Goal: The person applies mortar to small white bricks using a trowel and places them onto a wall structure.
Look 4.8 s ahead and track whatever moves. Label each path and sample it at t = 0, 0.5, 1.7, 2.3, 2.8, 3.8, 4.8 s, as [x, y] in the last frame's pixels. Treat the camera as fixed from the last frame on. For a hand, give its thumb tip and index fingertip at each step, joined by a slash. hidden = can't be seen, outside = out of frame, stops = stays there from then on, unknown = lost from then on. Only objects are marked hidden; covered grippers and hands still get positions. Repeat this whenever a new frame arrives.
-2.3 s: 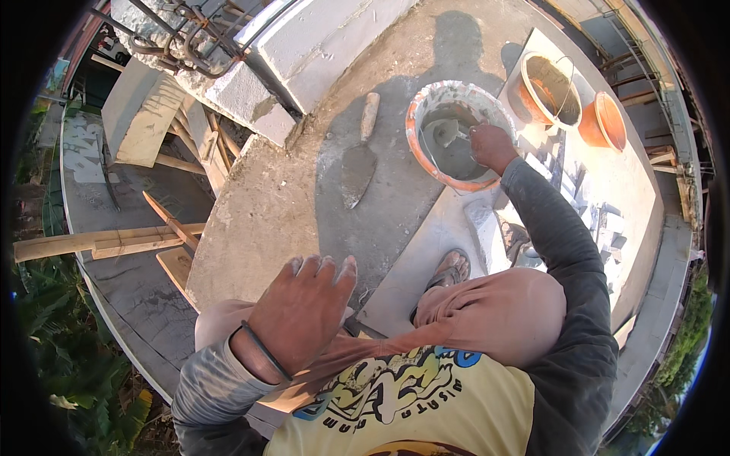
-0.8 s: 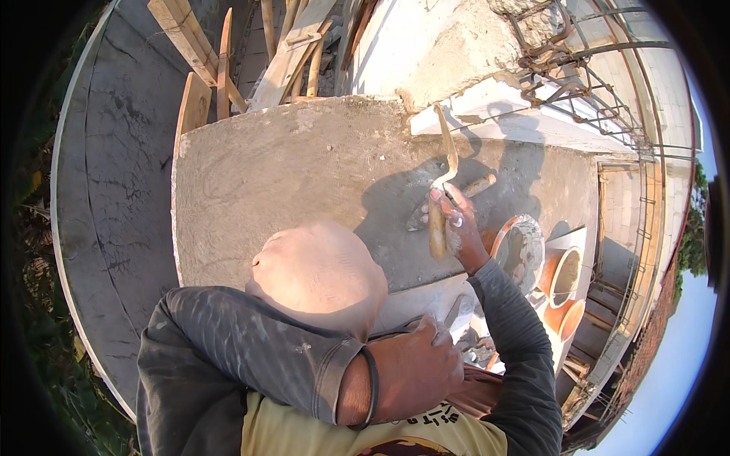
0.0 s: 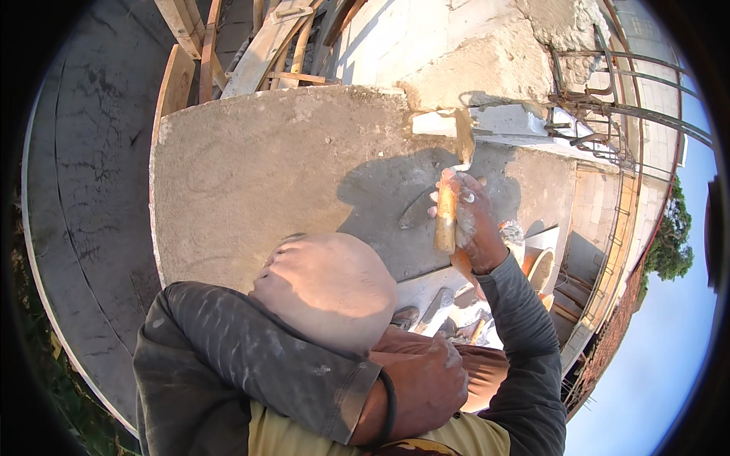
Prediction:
pointed trowel with wooden handle: [456, 171] [493, 187] [476, 170] [456, 178] [447, 178] [539, 240] [482, 251]
left hand: [437, 394]/[454, 374] [430, 375]/[437, 360] [430, 407]/[439, 386] [421, 404]/[427, 385] [429, 408]/[439, 385] [412, 401]/[419, 382] [439, 342]/[464, 309]
right hand: [460, 181]/[448, 178] [485, 186]/[477, 188] [482, 167]/[471, 168] [455, 180]/[450, 180] [440, 184]/[438, 187] [541, 252]/[527, 237] [479, 268]/[479, 268]

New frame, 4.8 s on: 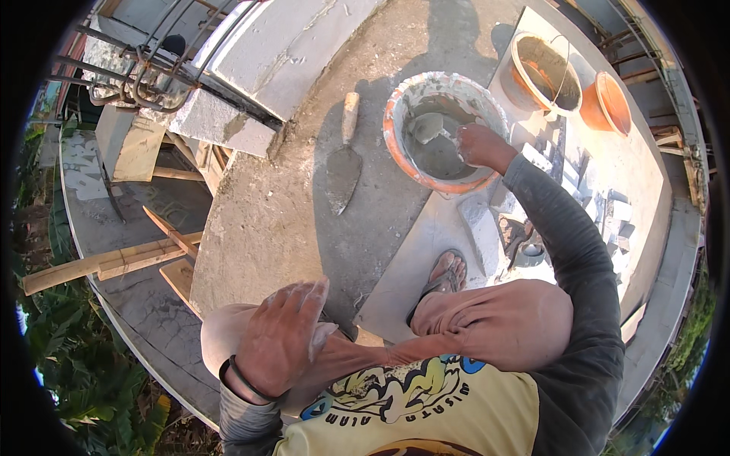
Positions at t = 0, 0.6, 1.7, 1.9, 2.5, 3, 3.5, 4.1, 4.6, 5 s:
pointed trowel with wooden handle: [445, 133] [470, 125] [229, 178] [214, 173] [190, 189] [196, 191] [500, 127] [483, 104] [462, 113] [464, 108]
left hand: [329, 330]/[321, 281] [334, 328]/[330, 282] [309, 392]/[313, 366] [308, 392]/[312, 367] [307, 397]/[309, 372] [314, 400]/[321, 374] [300, 353]/[297, 314] [304, 319]/[294, 271] [319, 336]/[308, 284] [309, 337]/[302, 289]
right hand: [463, 151]/[465, 149] [476, 153]/[481, 137] [225, 184]/[236, 181] [210, 172]/[222, 178] [181, 181]/[192, 189] [180, 201]/[215, 191] [508, 141]/[504, 122] [511, 114]/[506, 110] [481, 131]/[478, 128] [488, 122]/[481, 105]

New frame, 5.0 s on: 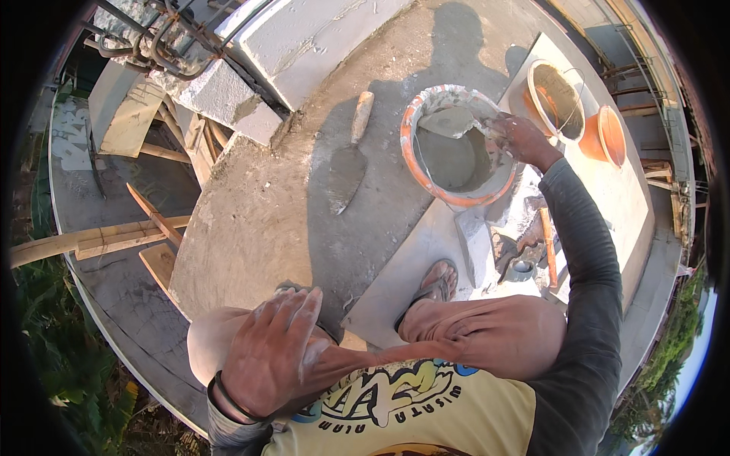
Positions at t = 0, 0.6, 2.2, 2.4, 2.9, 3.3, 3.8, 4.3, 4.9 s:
pointed trowel with wooden handle: [474, 124] [370, 141] [293, 171] [376, 128] [488, 147] [466, 142] [476, 144] [479, 151] [479, 153]
left hand: [317, 344]/[313, 294] [350, 364]/[347, 330] [300, 401]/[305, 367] [299, 401]/[306, 363] [291, 343]/[283, 295] [315, 314]/[303, 264] [374, 323]/[376, 270] [351, 364]/[360, 329] [364, 402]/[363, 388]
right hand: [496, 140]/[491, 123] [365, 178]/[367, 150] [277, 190]/[293, 187] [365, 170]/[376, 157] [501, 160]/[502, 149] [486, 157]/[484, 149] [488, 154]/[489, 150] [483, 159]/[490, 150] [343, 232]/[335, 216]

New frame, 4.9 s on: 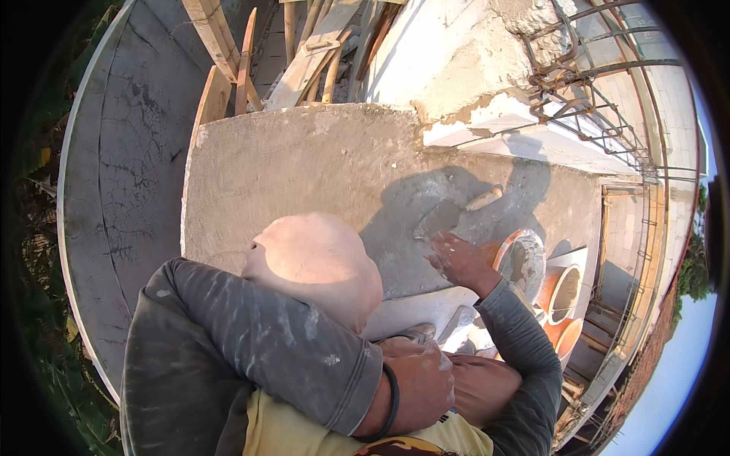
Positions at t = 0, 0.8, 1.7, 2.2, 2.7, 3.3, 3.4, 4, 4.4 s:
left hand: [423, 396]/[427, 384] [412, 413]/[439, 387] [433, 365]/[457, 342] [445, 358]/[465, 336] [567, 286]/[568, 261] [485, 252]/[490, 262] [475, 249]/[482, 257] [500, 248]/[508, 265] [520, 249]/[523, 267]
right hand: [430, 260]/[431, 243] [399, 274]/[402, 266] [440, 302]/[441, 295] [480, 312]/[489, 302] [551, 301]/[579, 273] [476, 302]/[503, 257] [454, 340]/[485, 289] [481, 308]/[501, 289] [530, 290]/[530, 289]

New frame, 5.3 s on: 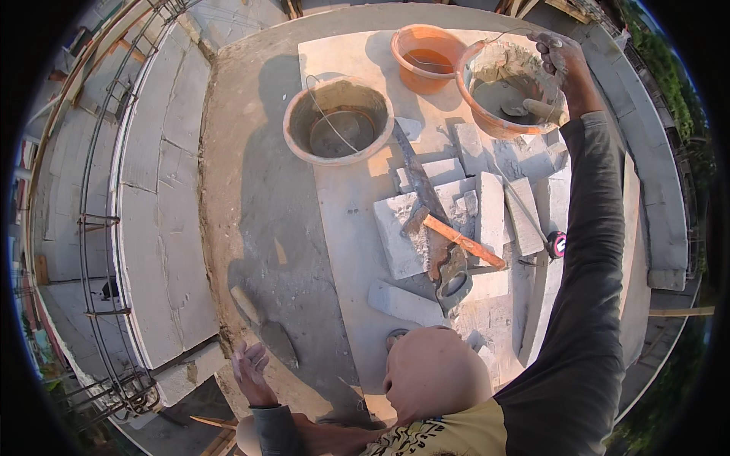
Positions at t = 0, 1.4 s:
orange mortar bucket with white-crusted rim: [511, 87] [467, 146]
pale orange bucket with brown residue: [338, 121] [301, 139]
left hand: [234, 355]/[243, 342] [334, 448]/[310, 423]
right hand: [544, 35]/[532, 33] [263, 85]/[268, 88]

